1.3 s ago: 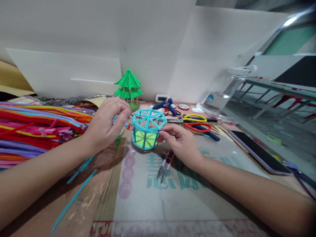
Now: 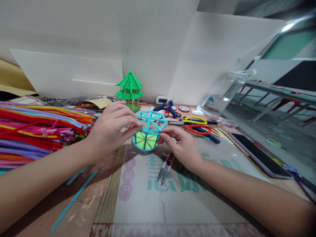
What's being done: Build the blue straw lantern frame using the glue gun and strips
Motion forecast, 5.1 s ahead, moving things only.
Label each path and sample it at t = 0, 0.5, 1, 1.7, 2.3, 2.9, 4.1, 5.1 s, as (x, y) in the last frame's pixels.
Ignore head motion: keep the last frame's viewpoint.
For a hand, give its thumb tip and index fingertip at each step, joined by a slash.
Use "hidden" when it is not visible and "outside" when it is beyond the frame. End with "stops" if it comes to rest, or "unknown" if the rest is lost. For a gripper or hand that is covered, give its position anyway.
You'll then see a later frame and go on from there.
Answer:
left hand: (141, 125)/(142, 126) (142, 136)/(150, 129) (142, 136)/(149, 132) (130, 122)/(127, 134) (142, 132)/(146, 127) (143, 131)/(145, 129) (142, 131)/(146, 130) (142, 129)/(145, 126)
right hand: (160, 134)/(160, 135) (161, 136)/(165, 128) (158, 137)/(160, 137) (157, 138)/(157, 140) stops

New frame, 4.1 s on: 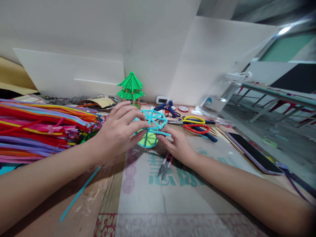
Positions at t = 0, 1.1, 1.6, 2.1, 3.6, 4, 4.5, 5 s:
blue lantern frame with green base: (150, 129) (151, 128) (147, 128) (146, 127) (142, 122) (145, 125) stops
pink thread snips: (165, 165) (165, 165) (165, 165) (165, 165) hidden (181, 142) (188, 138) (188, 138)
translucent plastic sheet: (191, 182) hidden hidden (163, 179) (169, 174) stops
left hand: (144, 129)/(148, 128) (144, 127)/(146, 124) (145, 130)/(148, 117) (143, 137)/(142, 103) (145, 129)/(137, 112) (147, 133)/(137, 108) (136, 126)/(140, 116) (136, 124)/(141, 122)

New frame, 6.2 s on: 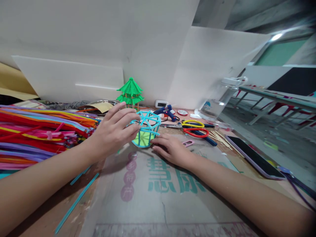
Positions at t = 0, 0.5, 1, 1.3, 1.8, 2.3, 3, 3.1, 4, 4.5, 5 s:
dark blue glue gun: (165, 111) (165, 111) (165, 111) (165, 111) (165, 111) (165, 111) (168, 106) (171, 103) (180, 144) (177, 143) (175, 142)
left hand: (136, 129)/(137, 129) (138, 130)/(139, 128) (135, 128)/(139, 129) (135, 129)/(140, 128) (136, 129)/(139, 129) (136, 130)/(140, 129) (137, 129)/(140, 129) (137, 129)/(139, 129) (136, 132)/(144, 132) (139, 131)/(138, 124) (138, 129)/(139, 127)
right hand: (153, 149)/(149, 145) (163, 138)/(167, 143) (161, 141)/(165, 136) (157, 130)/(155, 132) (160, 134)/(155, 137) (177, 123)/(176, 120) (167, 113)/(165, 113) (170, 111)/(167, 110) (169, 150)/(174, 148) stops

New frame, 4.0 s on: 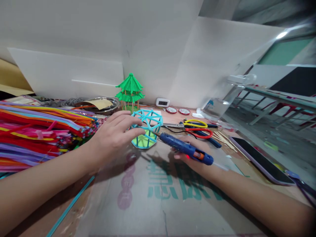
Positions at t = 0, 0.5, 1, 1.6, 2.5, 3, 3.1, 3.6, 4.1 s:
left hand: (135, 132)/(143, 133) (138, 131)/(137, 123) (138, 129)/(139, 127) (137, 131)/(142, 132) stops

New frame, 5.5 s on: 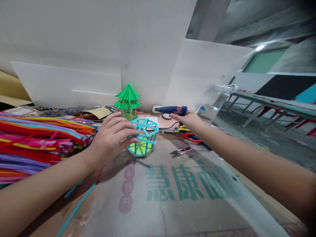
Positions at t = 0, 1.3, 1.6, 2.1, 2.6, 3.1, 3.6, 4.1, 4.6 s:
dark blue glue gun: (172, 110) (163, 116) stops
left hand: (137, 138)/(139, 134) (135, 137)/(137, 138) (135, 137)/(137, 138) (135, 137)/(137, 138) (135, 137)/(137, 138) (138, 138)/(138, 139) (143, 139)/(146, 132) (146, 139)/(149, 136) (144, 140)/(150, 136)
right hand: (169, 115)/(172, 117) (154, 140)/(155, 142) (156, 142)/(154, 144) (155, 139)/(156, 141) (155, 135)/(153, 131) (154, 138)/(153, 133) (155, 136)/(156, 138) stops

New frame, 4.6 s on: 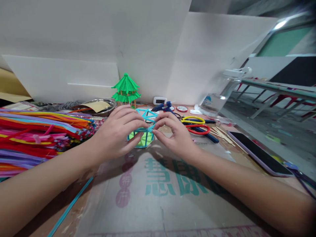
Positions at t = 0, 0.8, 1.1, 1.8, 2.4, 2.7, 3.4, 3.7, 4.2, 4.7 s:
left hand: (141, 133)/(147, 129) (132, 128)/(134, 127) (140, 130)/(144, 124) (143, 129)/(143, 128) (141, 127)/(143, 126) (142, 129)/(141, 126) (139, 127)/(138, 128) (140, 126)/(139, 126) (131, 113)/(130, 115) (132, 116)/(130, 121)
right hand: (153, 130)/(155, 131) (152, 128)/(155, 130) (151, 129)/(153, 131) (154, 128)/(157, 127) (154, 131)/(152, 133) (154, 134)/(151, 136) (152, 134)/(150, 136) (153, 133)/(151, 136) (154, 130)/(155, 133) (160, 126)/(164, 131)

